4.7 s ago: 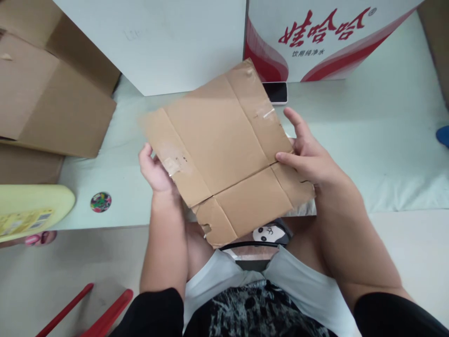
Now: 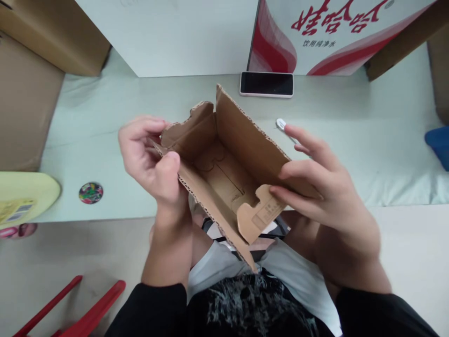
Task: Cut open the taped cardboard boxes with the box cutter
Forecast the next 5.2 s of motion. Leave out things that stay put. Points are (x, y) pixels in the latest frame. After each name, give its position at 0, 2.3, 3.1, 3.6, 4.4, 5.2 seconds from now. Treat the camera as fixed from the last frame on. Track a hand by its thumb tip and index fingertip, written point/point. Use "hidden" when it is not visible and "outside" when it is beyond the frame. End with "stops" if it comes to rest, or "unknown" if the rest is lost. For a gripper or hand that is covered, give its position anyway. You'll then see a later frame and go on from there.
small taped cardboard box: (224, 173) (236, 125) (234, 141) (227, 146) (234, 144) (274, 164)
white box cutter: (289, 133) (289, 133) (289, 133) (289, 133) (290, 137) (334, 172)
left hand: (172, 157)/(164, 140) (198, 134)/(218, 145) (207, 144)/(203, 120) (207, 158)/(203, 121) (207, 156)/(201, 124) (254, 182)/(254, 164)
right hand: (272, 192)/(271, 185) (269, 183)/(265, 142) (260, 177)/(246, 154) (254, 184)/(236, 165) (291, 142)/(292, 134) (362, 157)/(299, 146)

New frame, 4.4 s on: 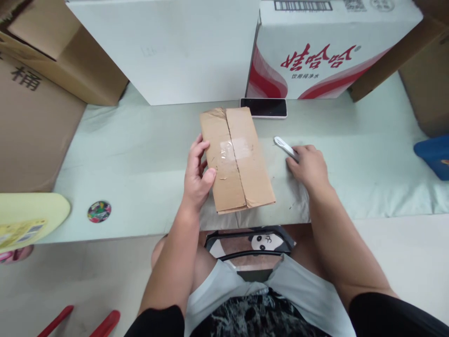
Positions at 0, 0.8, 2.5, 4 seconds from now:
small taped cardboard box: (236, 159) (269, 177) (266, 178) (247, 153)
white box cutter: (289, 152) (323, 188) (335, 201) hidden
left hand: (214, 173)/(208, 145) (259, 197)/(258, 180) (256, 194)/(255, 178) (180, 165)/(201, 150)
right hand: (290, 157)/(291, 149) (348, 176)/(297, 164) (316, 195)/(320, 197) unknown

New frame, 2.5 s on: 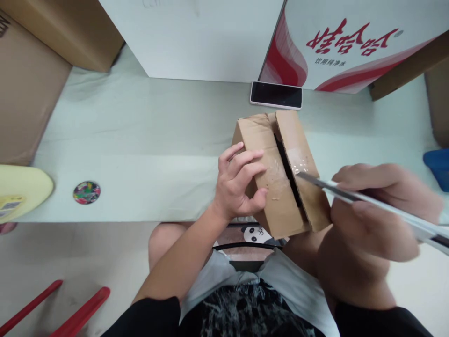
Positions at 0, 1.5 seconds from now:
small taped cardboard box: (281, 173) (258, 143)
left hand: (266, 189)/(267, 171) (182, 148)/(206, 134)

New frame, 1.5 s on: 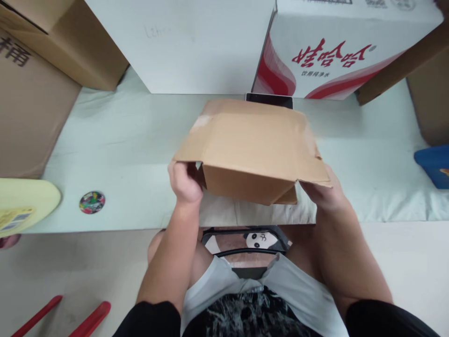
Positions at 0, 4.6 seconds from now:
small taped cardboard box: (253, 150) outside
left hand: (182, 157)/(204, 143) (233, 158)/(209, 175)

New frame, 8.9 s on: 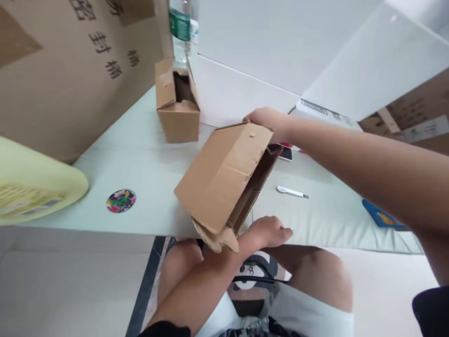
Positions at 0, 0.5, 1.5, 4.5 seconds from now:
long narrow cardboard box: (228, 183) (258, 167) (288, 170) (293, 175)
white box cutter: (292, 192) (292, 192) (342, 183) (332, 188)
left hand: (288, 233)/(278, 239) (245, 187)/(226, 168) (264, 163)/(248, 151) (274, 184)/(264, 171)
right hand: (256, 144)/(258, 138) (304, 175)/(301, 168) (329, 177)/(327, 173) (317, 186)/(310, 177)

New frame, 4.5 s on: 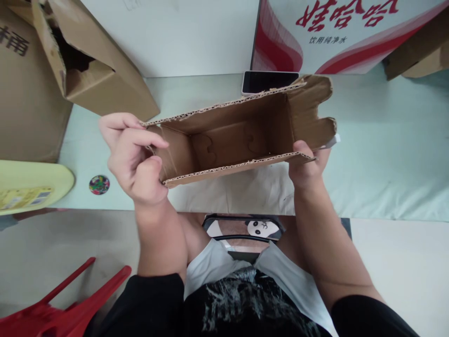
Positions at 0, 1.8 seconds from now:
left hand: (163, 166)/(166, 144) (159, 149)/(169, 117)

